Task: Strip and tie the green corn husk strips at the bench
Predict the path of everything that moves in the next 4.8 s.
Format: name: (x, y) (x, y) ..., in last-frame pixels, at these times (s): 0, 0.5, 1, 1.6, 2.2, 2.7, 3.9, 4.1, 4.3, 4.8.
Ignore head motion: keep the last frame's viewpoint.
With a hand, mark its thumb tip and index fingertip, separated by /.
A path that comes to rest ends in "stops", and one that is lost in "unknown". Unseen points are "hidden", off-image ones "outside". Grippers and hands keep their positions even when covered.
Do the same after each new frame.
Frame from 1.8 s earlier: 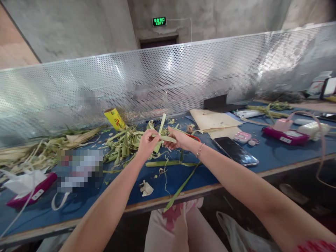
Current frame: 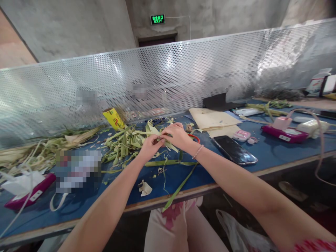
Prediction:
left hand: (165, 140)/(164, 142) (158, 133)/(158, 141) (160, 135)/(158, 143) (159, 133)/(158, 140) (161, 136)/(159, 142) (160, 134)/(160, 138) (161, 136)/(157, 134) (161, 136)/(157, 134) (161, 136)/(158, 133) (159, 133)/(160, 131)
right hand: (162, 135)/(162, 137) (162, 134)/(162, 136) (162, 131)/(163, 139) (164, 129)/(158, 131) (165, 129)/(166, 139) (159, 135)/(165, 139) (164, 127)/(170, 133) (163, 128)/(169, 134) (162, 130)/(167, 135) (162, 130)/(166, 134)

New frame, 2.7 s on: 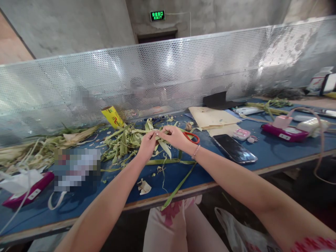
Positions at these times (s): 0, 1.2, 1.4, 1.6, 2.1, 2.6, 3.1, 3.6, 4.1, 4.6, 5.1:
pale green corn husk strips: (160, 136) (159, 135) (159, 135) (159, 134) (160, 133) (160, 133) (158, 132) (157, 131) (156, 133) (159, 130) (161, 129)
left hand: (159, 132)/(159, 137) (160, 135)/(156, 132) (160, 135)/(156, 132) (160, 135)/(157, 132) (158, 132)/(159, 129) (160, 133)/(159, 130) (155, 132)/(155, 130) (150, 129)/(151, 129) (150, 128)/(150, 129) (155, 131)/(156, 131) (159, 134)/(161, 133)
right hand: (158, 133)/(164, 138) (163, 126)/(169, 132) (162, 127)/(168, 133) (161, 128)/(166, 134) (161, 128)/(165, 133) (161, 130)/(162, 133) (164, 127)/(162, 127) (163, 129)/(168, 133) (160, 134)/(163, 139) (160, 131)/(162, 135) (161, 129)/(162, 129)

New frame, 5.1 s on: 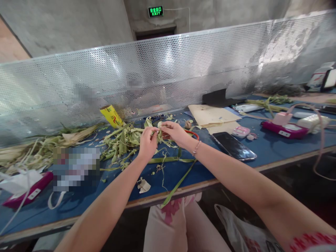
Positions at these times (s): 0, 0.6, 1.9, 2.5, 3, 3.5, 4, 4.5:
left hand: (158, 132)/(160, 131) (158, 133)/(160, 132) (155, 132)/(158, 132) (151, 131)/(155, 131) (157, 130)/(159, 133) (147, 128)/(149, 134) (154, 130)/(156, 132) (149, 126)/(151, 131)
right hand: (160, 128)/(161, 128) (163, 126)/(160, 128) (170, 116)/(170, 119) (161, 125)/(164, 131) (162, 126)/(160, 130) (160, 126)/(157, 127) (168, 118)/(164, 119) (168, 119)/(165, 122)

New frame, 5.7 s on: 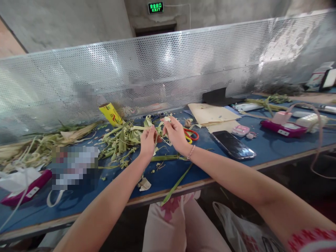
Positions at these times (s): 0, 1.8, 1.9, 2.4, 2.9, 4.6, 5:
pale green corn husk strips: (159, 127) (160, 126) (160, 126) (160, 126) (162, 128) (161, 125) (156, 121)
right hand: (164, 121)/(161, 122) (168, 115)/(164, 117) (169, 115)/(164, 117) (170, 115)/(165, 116) (169, 115)/(165, 117) (169, 115)/(167, 120) (165, 121)/(167, 124)

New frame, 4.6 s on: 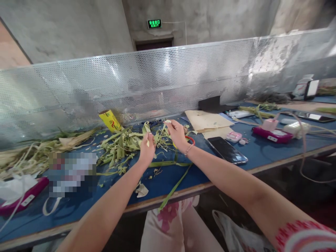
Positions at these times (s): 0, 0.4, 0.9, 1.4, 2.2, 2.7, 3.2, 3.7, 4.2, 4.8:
pale green corn husk strips: (159, 132) (154, 128) (152, 137) (150, 141) (154, 138) (155, 140) (157, 140) (152, 137) (156, 141) (152, 142)
right hand: (167, 123)/(165, 127) (163, 128)/(165, 131) (159, 134)/(162, 133) (154, 148)/(147, 148) (157, 136)/(155, 137) (157, 141)/(156, 142) (159, 139)/(159, 139) (166, 131)/(155, 138) (156, 140)/(153, 142) (158, 140)/(154, 140)

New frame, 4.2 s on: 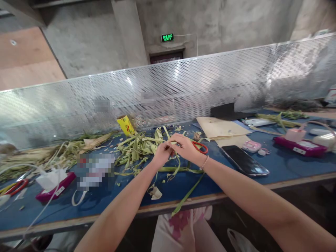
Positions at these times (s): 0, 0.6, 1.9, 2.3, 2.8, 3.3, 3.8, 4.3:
left hand: (174, 149)/(174, 151) (165, 138)/(160, 147) (168, 142)/(164, 149) (170, 143)/(167, 150) (174, 146)/(170, 152) (169, 140)/(171, 147) (178, 146)/(176, 151) (174, 140)/(173, 146)
right hand: (171, 144)/(168, 145) (172, 144)/(168, 143) (172, 137)/(171, 145) (171, 135)/(172, 138) (171, 140)/(168, 141) (170, 143)/(165, 139) (169, 140)/(169, 145) (173, 136)/(169, 139)

